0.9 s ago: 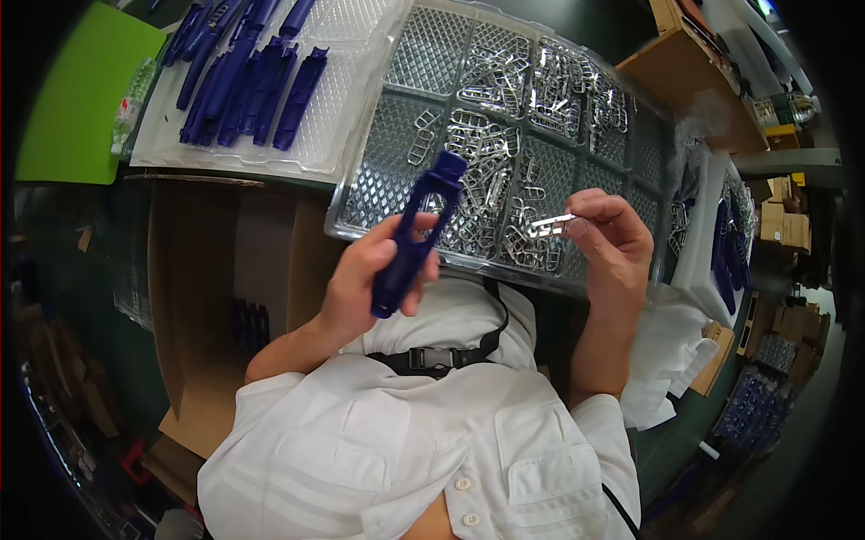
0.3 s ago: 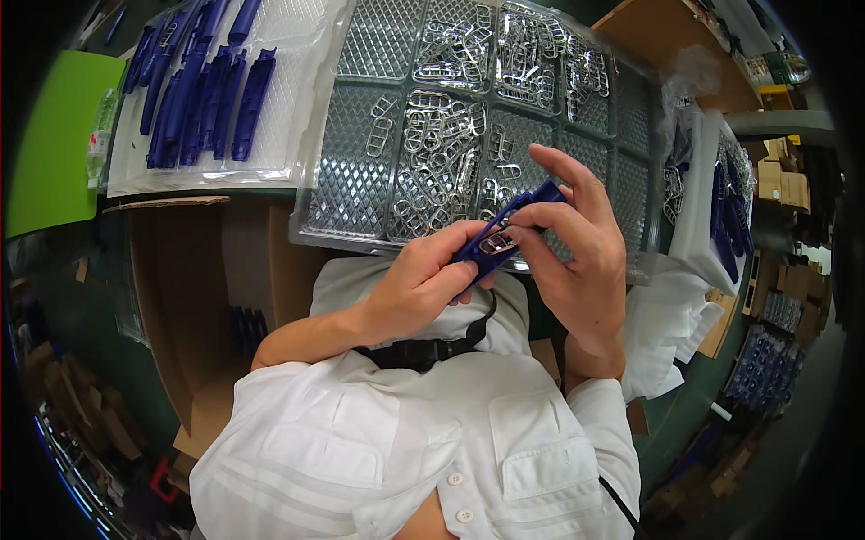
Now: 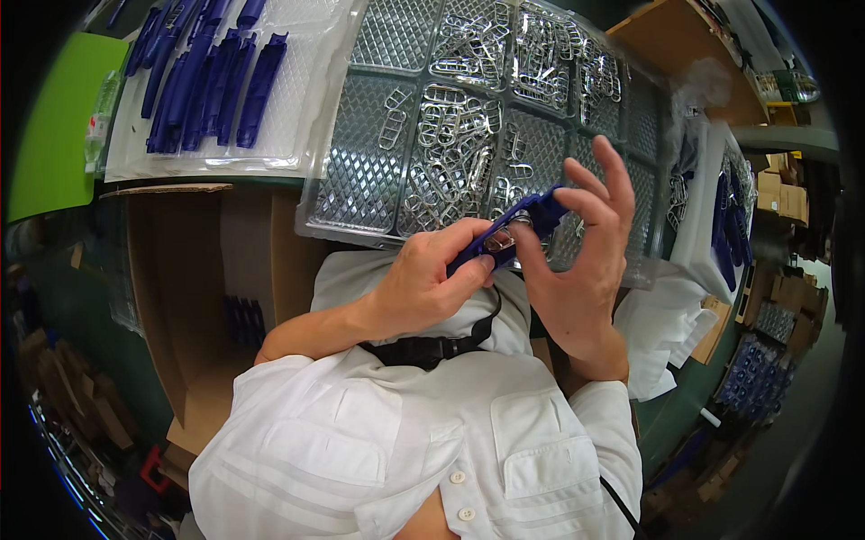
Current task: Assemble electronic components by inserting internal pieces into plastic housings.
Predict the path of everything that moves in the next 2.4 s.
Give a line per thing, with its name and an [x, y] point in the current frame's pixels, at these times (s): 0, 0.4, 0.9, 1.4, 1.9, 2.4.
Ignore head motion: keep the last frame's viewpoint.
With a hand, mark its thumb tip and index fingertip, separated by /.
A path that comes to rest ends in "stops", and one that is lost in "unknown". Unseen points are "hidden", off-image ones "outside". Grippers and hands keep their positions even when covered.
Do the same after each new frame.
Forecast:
blue plastic housing: [507, 232] [504, 231] [500, 221] [506, 245] [520, 234] outside
silver oval frame insert: [503, 239] [510, 240] [521, 242] [532, 243] [564, 238] outside
left hand: [481, 259]/[501, 235] [492, 251]/[491, 251] [486, 241]/[482, 233] [465, 270]/[483, 214] [461, 261]/[472, 191] outside
right hand: [524, 216]/[543, 204] [507, 232]/[526, 207] [511, 221]/[526, 200] [559, 236]/[587, 221] [579, 225]/[607, 219] [608, 216]/[624, 204]

